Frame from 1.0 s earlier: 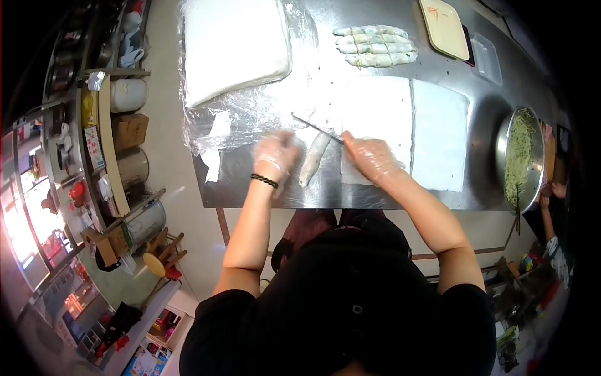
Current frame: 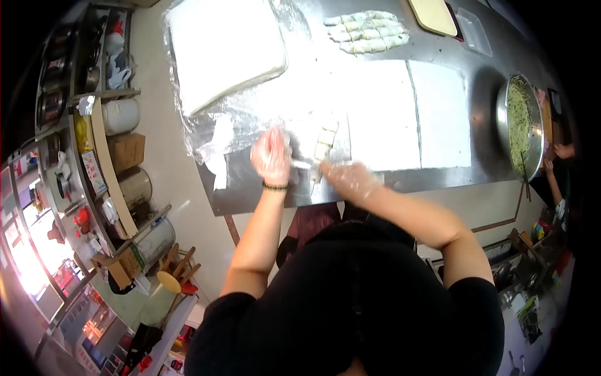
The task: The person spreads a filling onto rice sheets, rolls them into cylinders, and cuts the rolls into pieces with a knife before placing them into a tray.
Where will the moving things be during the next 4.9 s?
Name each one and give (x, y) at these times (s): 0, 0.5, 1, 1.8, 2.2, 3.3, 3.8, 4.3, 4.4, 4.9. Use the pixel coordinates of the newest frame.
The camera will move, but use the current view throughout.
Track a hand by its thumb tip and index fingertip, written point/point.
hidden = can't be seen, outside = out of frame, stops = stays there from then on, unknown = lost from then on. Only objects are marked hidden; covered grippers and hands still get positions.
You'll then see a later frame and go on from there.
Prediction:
cleaver with red handle: (310, 166) (413, 119) (426, 125) stops
filled rice roll section: (327, 138) (333, 109) (340, 39) hidden hidden hidden hidden hidden hidden hidden
bunch of cut rice roll pieces: (348, 34) (348, 34) (348, 34) (360, 35) (361, 45) (430, 16) (434, 11) (438, 17) stops
bunch of cut rice roll pieces: (386, 30) (386, 30) (386, 30) (386, 30) (386, 30) (386, 30) (386, 30) (390, 33) (390, 34) outside
left hand: (273, 132)/(282, 138) (342, 127)/(336, 109) (347, 46)/(337, 49) (375, 27)/(362, 12) (382, 28)/(362, 27) (414, 17)/(409, 14) (434, 20)/(426, 16) (389, 28)/(387, 24) (381, 31)/(379, 25) outside
right hand: (336, 177)/(331, 172) (422, 148)/(425, 134) (423, 153)/(433, 136) (371, 33)/(375, 45) (383, 38)/(376, 38) (451, 19)/(448, 17) (446, 22)/(448, 20) (389, 36)/(392, 36) (395, 34)/(396, 35) outside

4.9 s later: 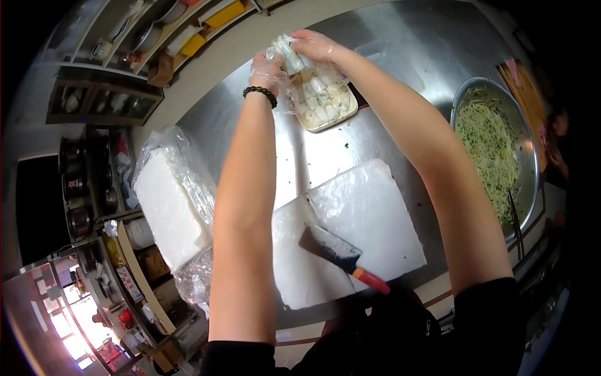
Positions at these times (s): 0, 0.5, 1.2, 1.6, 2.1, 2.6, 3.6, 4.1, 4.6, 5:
pale yellow tray: (319, 94) (319, 94) (317, 89) (314, 89) (313, 89) (302, 94) (224, 307) stops
bunch of cut rice roll pieces: (325, 103) (325, 103) (325, 103) (325, 103) (323, 104) (307, 112) (229, 323) stops
bunch of cut rice roll pieces: (289, 55) (302, 71) (310, 72) (310, 72) (304, 72) (299, 76) (219, 292) stops
left hand: (285, 57)/(273, 52) (284, 97)/(283, 89) (286, 78)/(296, 56) (281, 70)/(277, 66) (304, 142)/(294, 133) (283, 132)/(286, 137) (256, 352)/(232, 338) (320, 372)/(320, 375) (355, 374)/(351, 373) (326, 342)/(333, 318)
right hand: (291, 49)/(287, 44) (318, 58)/(322, 59) (359, 123)/(353, 123) (361, 141)/(359, 137) (420, 136)/(376, 141) (436, 197)/(404, 203) (268, 334)/(256, 335) outside/(340, 351) (361, 363)/(341, 354) (381, 358)/(336, 359)

